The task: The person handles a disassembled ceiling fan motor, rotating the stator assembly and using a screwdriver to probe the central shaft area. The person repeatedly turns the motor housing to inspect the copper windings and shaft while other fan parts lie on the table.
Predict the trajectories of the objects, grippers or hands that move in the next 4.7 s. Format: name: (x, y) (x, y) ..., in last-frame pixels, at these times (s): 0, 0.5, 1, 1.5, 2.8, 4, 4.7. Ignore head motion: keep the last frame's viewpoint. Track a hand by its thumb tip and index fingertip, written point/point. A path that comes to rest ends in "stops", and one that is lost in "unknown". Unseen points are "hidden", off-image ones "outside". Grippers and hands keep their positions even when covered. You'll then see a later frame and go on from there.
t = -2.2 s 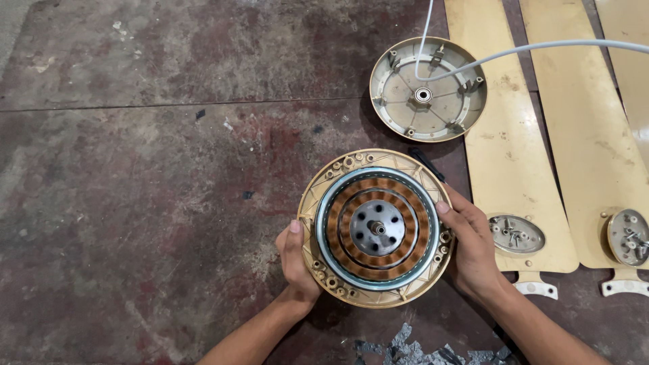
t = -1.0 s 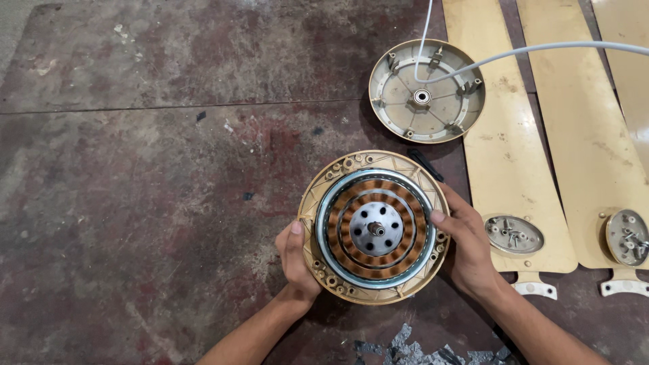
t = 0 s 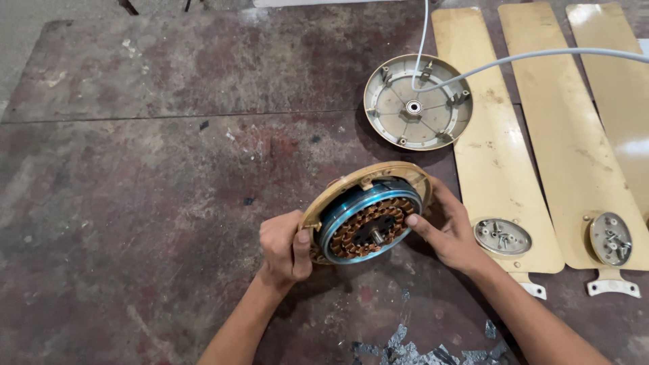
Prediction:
gold fan motor with copper windings: (367, 215) (364, 212) (363, 216) (367, 220) (370, 221) (388, 227) (384, 226)
left hand: (305, 224)/(307, 230) (306, 225)/(304, 234) (323, 247)/(315, 248) (336, 265)/(322, 262) (348, 269)/(332, 268) (378, 273)/(367, 232) (369, 269)/(361, 227)
right hand: (409, 218)/(409, 176) (404, 213)/(405, 172) (413, 213)/(426, 168) (389, 243)/(402, 244) (391, 239)/(403, 235) (411, 226)/(410, 261) (406, 240)/(412, 256)

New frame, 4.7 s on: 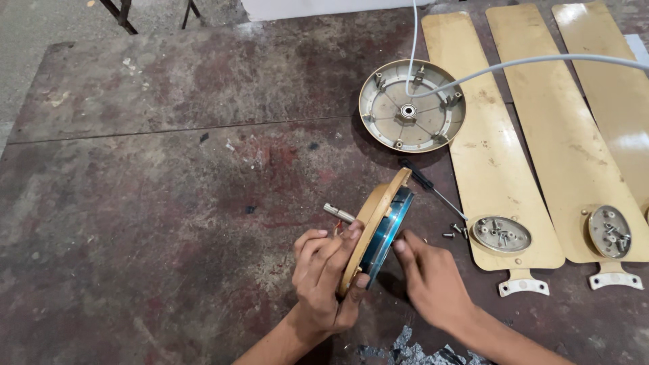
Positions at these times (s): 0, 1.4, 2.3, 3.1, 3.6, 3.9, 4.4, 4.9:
gold fan motor with copper windings: (377, 230) (408, 248) (405, 253) (391, 259) (360, 252) (356, 249) (351, 244) (355, 231)
left hand: (363, 271)/(353, 232) (352, 235)/(348, 223) (349, 235)/(351, 225) (338, 226)/(340, 217) (325, 210)/(324, 221) (316, 195)/(318, 228) (318, 204)/(329, 203) (293, 221)/(323, 208)
right hand: (400, 243)/(407, 259) (450, 223)/(441, 212) (445, 237)/(438, 218) (412, 234)/(410, 217) (376, 212)/(370, 204) (373, 200)/(363, 199) (362, 198)/(354, 190) (369, 190)/(367, 181)

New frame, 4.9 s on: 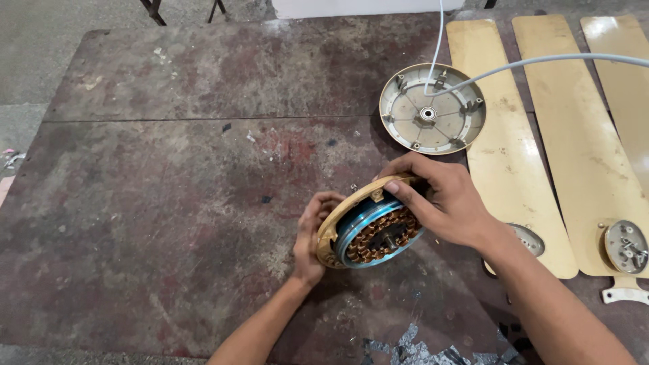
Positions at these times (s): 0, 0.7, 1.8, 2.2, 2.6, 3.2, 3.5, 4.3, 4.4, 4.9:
gold fan motor with copper windings: (371, 223) (374, 198) (320, 209) (338, 214) (364, 216) (363, 214) (344, 215) (349, 221) (352, 222) (358, 224)
left hand: (310, 209)/(340, 199) (366, 254)/(346, 197) (309, 185)/(307, 153) (341, 193)/(331, 155) (374, 205)/(364, 169) (373, 200)/(364, 165) (335, 193)/(328, 168) (301, 183)/(305, 164) (309, 190)/(308, 165) (325, 211)/(321, 176)
right hand: (388, 183)/(387, 174) (426, 152)/(409, 163) (345, 233)/(352, 212) (361, 215)/(368, 236) (384, 234)/(392, 213) (376, 213)/(384, 239) (386, 203)/(391, 194) (399, 187)/(384, 186) (400, 181)/(386, 188) (404, 181)/(391, 186)

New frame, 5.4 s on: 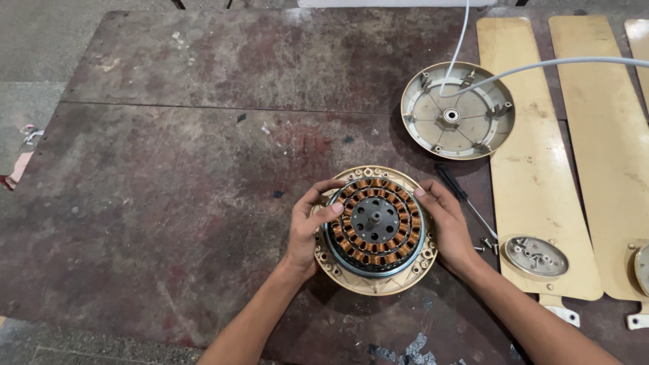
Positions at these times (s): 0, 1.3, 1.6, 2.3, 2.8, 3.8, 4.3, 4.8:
gold fan motor with copper windings: (375, 229) (377, 230) (374, 229) (375, 233) (372, 228) (378, 233) (359, 218) (341, 207)
left hand: (337, 208)/(343, 185) (329, 196)/(347, 185) (325, 198)/(347, 184) (335, 202)/(347, 182) (329, 199)/(341, 177) (343, 214)/(338, 177) (334, 215)/(317, 176) (317, 201)/(301, 175)
right hand: (420, 192)/(412, 196) (421, 220)/(405, 176) (385, 273)/(407, 184) (392, 286)/(400, 193) (387, 270)/(412, 178) (424, 219)/(422, 200) (401, 217)/(404, 178) (422, 182)/(420, 156)

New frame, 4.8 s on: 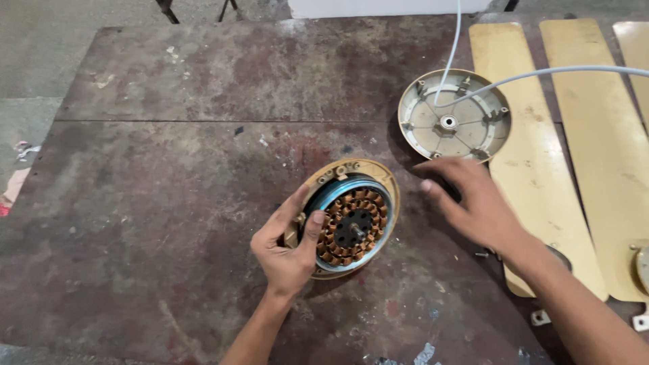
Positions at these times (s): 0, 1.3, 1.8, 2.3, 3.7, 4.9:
gold fan motor with copper windings: (344, 218) (305, 199) (310, 199) (307, 200) (311, 199) (306, 196)
black-handled screwdriver: (448, 189) (367, 219) (360, 220) (339, 237) (356, 223) (359, 220)
left hand: (319, 213)/(302, 186) (287, 200)/(259, 170) (274, 196)/(263, 175) (266, 197)/(259, 174) (279, 201)/(270, 175) (274, 199)/(269, 173)
right hand: (423, 189)/(420, 163) (381, 228)/(384, 217) (377, 236)/(379, 227) (371, 252)/(362, 254) (379, 241)/(380, 235) (377, 238)/(376, 229)

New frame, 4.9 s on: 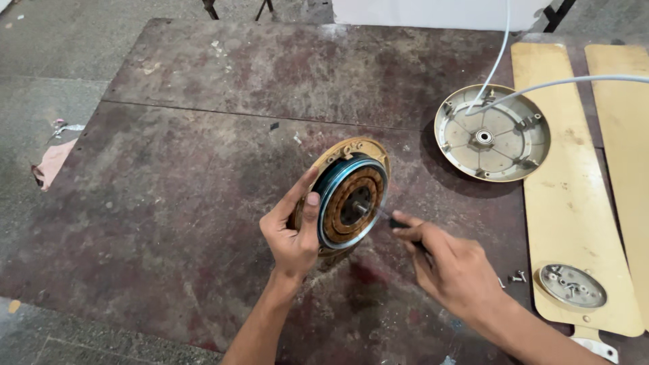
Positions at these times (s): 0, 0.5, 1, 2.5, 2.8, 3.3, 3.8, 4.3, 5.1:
gold fan motor with copper windings: (343, 196) (343, 202) (339, 198) (361, 202) (362, 204) (367, 203) stops
black-handled screwdriver: (398, 224) (379, 241) (401, 221) (404, 239) stops
left hand: (313, 196)/(309, 170) (311, 197)/(310, 173) (305, 194)/(301, 171) (350, 214)/(327, 179) (341, 221)/(330, 181) (347, 232)/(338, 186) (352, 233)/(325, 169) (352, 227)/(321, 187) (351, 225)/(331, 188)
right hand: (409, 245)/(409, 236) (393, 260)/(391, 251) (418, 231)/(422, 225) (398, 206)/(405, 166) (393, 208)/(406, 170) (403, 233)/(401, 165) (389, 234)/(406, 171) (384, 224)/(412, 174) (391, 218)/(416, 167)

